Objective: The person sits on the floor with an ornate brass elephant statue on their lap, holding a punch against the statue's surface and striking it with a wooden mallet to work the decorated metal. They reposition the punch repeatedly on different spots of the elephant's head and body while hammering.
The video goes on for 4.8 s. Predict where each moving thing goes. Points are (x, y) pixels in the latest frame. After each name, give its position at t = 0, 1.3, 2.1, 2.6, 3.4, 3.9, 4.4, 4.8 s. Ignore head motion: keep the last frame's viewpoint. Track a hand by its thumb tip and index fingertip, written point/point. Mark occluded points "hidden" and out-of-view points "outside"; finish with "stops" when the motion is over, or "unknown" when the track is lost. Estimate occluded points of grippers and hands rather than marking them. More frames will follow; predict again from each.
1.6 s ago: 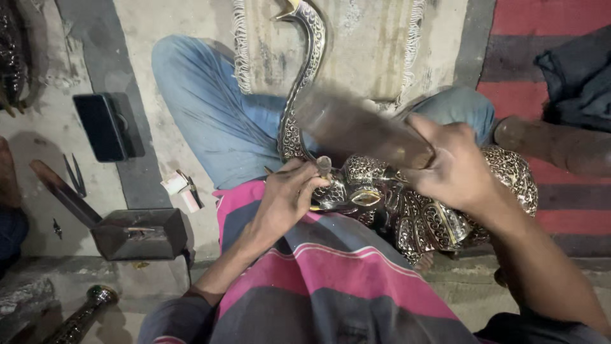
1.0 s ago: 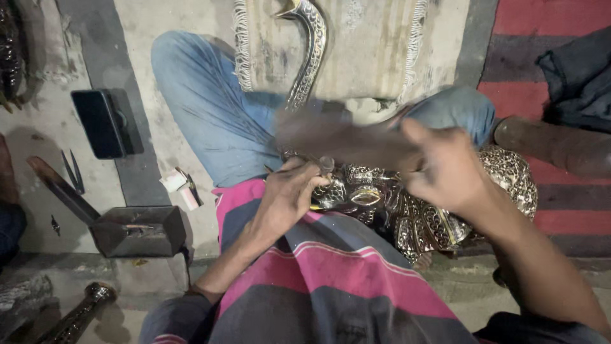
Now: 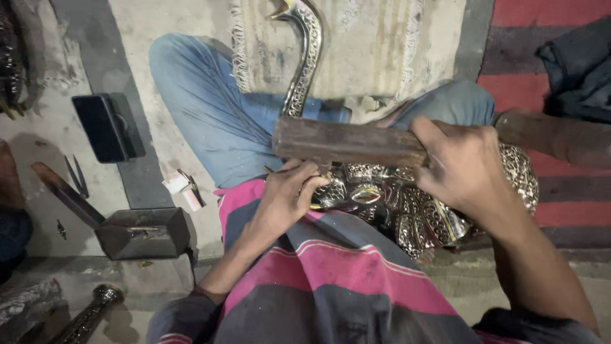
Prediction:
wooden mallet: (348, 143) (369, 224) (346, 222) (351, 214) (392, 221) (376, 217) (382, 224) (403, 242)
small metal punch: hidden (303, 204) (307, 208) (320, 206) (327, 207) (334, 214) (335, 220) (337, 220)
ornate brass elephant statue: (423, 204) (391, 218) (388, 222) (403, 219) (412, 218) (419, 226) (418, 229) (425, 233)
left hand: (321, 181)/(319, 178) (289, 209)/(306, 195) (285, 212)/(309, 203) (292, 214)/(320, 197) (305, 211)/(327, 199) (312, 218)/(335, 204) (319, 224)/(338, 216) (313, 225)/(337, 213)
right hand: (421, 165)/(428, 142) (338, 280)/(366, 257) (354, 276)/(389, 242) (362, 275)/(378, 245) (393, 283)/(418, 262) (391, 279)/(406, 255) (389, 278)/(404, 263) (410, 301)/(438, 282)

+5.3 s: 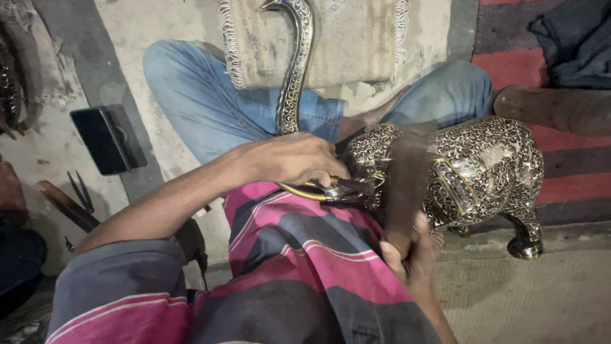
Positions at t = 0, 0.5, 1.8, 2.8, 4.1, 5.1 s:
wooden mallet: (406, 189) (394, 189) (392, 185) (413, 201) (328, 124) (302, 133)
small metal punch: (347, 185) (349, 182) (353, 178) (355, 157) (311, 147) hidden
ornate brass elephant statue: (442, 173) (445, 171) (449, 168) (461, 172) (421, 159) (426, 170)
left hand: (331, 187)/(343, 181) (338, 184)/(349, 174) (333, 181)/(349, 169) (336, 161)/(357, 152) (312, 161)/(308, 151) (315, 164)/(315, 164)
right hand: (386, 242)/(421, 214) (403, 249)/(432, 218) (401, 248)/(421, 223) (411, 256)/(445, 228) (390, 173)/(386, 123) (384, 151)/(345, 101)

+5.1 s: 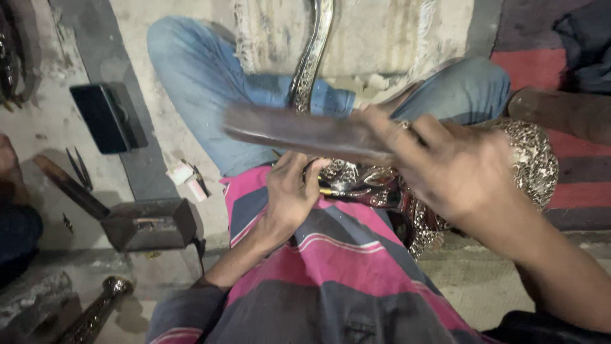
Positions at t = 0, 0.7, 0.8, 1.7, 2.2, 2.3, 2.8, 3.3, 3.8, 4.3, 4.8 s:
wooden mallet: (310, 134) (322, 148) (316, 136) (332, 148) (336, 145) (322, 131) (311, 128) (320, 110) (320, 98) (339, 114) (338, 82)
ornate brass elephant statue: (439, 182) (443, 183) (442, 184) (444, 174) (445, 174) (444, 173) (446, 172) (451, 164) (456, 161) stops
left hand: (319, 163)/(319, 163) (317, 167)/(320, 162) (316, 170)/(323, 166) (313, 171)/(321, 164) (314, 165)/(323, 153) (315, 164)/(324, 152) (318, 162)/(317, 162) (322, 145)/(325, 137) (326, 139)/(328, 136) (328, 138)/(332, 131) (330, 138)/(332, 132)
right hand: (399, 160)/(364, 104) (411, 177)/(388, 126) (411, 171)/(385, 131) (421, 172)/(379, 132) (419, 173)/(378, 123) (420, 171)/(380, 127) (427, 164)/(382, 127) (427, 150)/(398, 87) (418, 141)/(386, 76) (439, 141)/(407, 83) (417, 141)/(400, 63)

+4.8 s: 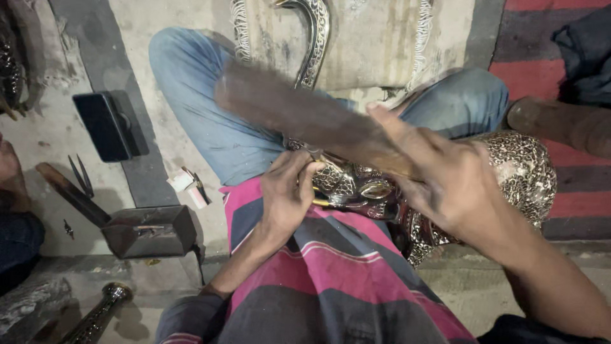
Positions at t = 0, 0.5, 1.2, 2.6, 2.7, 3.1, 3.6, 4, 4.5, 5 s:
wooden mallet: (315, 122) (321, 133) (326, 123) (442, 172) (418, 177) (419, 175) (445, 178) (411, 177) (431, 188) (419, 178)
small metal punch: (315, 155) (315, 154) (315, 153) (377, 173) stops
ornate brass elephant statue: (437, 186) (436, 183) (441, 185) (473, 189) (473, 187) stops
left hand: (315, 165)/(317, 160) (316, 164)/(318, 160) (320, 165)/(319, 158) (361, 182)/(381, 162) (361, 179)/(383, 160) stops
right hand: (394, 176)/(371, 108) (414, 164)/(374, 121) (414, 174)/(389, 129) (418, 250)/(463, 221) (417, 252)/(460, 225) (424, 251)/(445, 221) (446, 250)/(469, 223) (432, 256)/(448, 240) (452, 260)/(473, 243) (440, 254)/(450, 230)

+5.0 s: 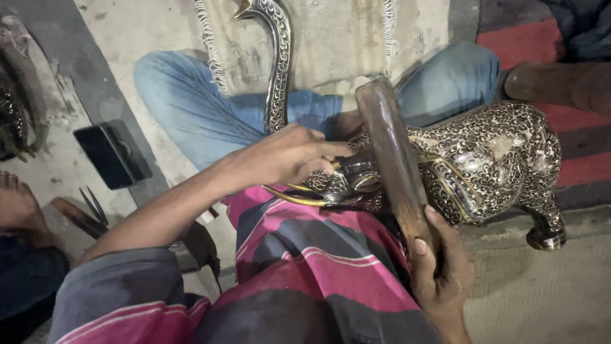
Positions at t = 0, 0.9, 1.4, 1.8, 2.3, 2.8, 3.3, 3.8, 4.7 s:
wooden mallet: (396, 164) (449, 147) (429, 143) (405, 150) (439, 130) (442, 127) (441, 144) (402, 155) (416, 148)
small metal punch: (352, 162) (355, 151) (364, 149) (362, 151) (367, 149) (368, 150) (366, 149) (361, 152) (361, 176)
ornate brass elephant statue: (453, 165) (452, 165) (461, 161) (457, 160) (464, 157) (472, 156) (471, 157) (467, 161) (457, 167)
left hand: (332, 170)/(350, 151) (347, 166)/(351, 146) (351, 166)/(361, 141) (350, 165)/(362, 140) (345, 160)/(365, 137) (345, 160)/(365, 138) (354, 166)/(366, 141) (349, 171)/(360, 145) (340, 185)/(355, 166)
right hand: (427, 241)/(435, 214) (452, 246)/(480, 205) (450, 228)/(472, 189) (449, 223)/(460, 186) (479, 228)/(481, 194) (480, 226)/(477, 190) (497, 244)/(488, 208) (465, 233)/(462, 203) (428, 243)/(442, 210)

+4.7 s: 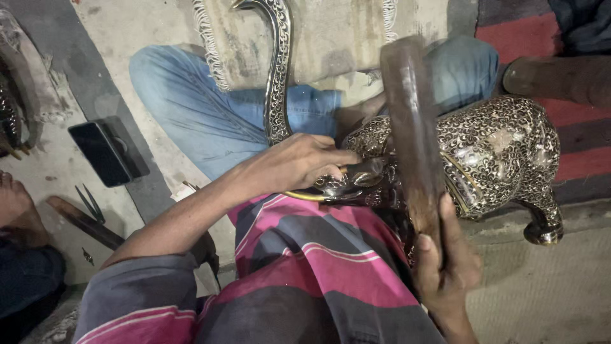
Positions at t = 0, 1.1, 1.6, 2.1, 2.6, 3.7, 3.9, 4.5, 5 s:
wooden mallet: (414, 141) (406, 160) (423, 157) (444, 169) (417, 193) (408, 204) (394, 195) (427, 198) (410, 198)
small metal punch: (360, 169) (362, 165) (362, 164) (360, 168) (358, 194) stops
ornate brass elephant statue: (454, 159) (456, 157) (458, 158) (455, 163) (445, 177) (444, 174) (443, 174) (451, 176) (443, 174)
left hand: (340, 179)/(354, 159) (341, 174)/(358, 154) (341, 176)/(354, 156) (338, 180)/(355, 157) (339, 200)/(357, 186) (339, 195)/(355, 182) (340, 195)/(356, 183) (335, 195)/(353, 182) (334, 193)/(353, 182)
right hand: (427, 235)/(440, 202) (450, 239)/(460, 213) (449, 250)/(459, 214) (447, 251)/(460, 213) (403, 246)/(419, 227) (407, 253)/(419, 240) (402, 253)/(420, 241) (414, 257)/(426, 240) (405, 257)/(416, 249)

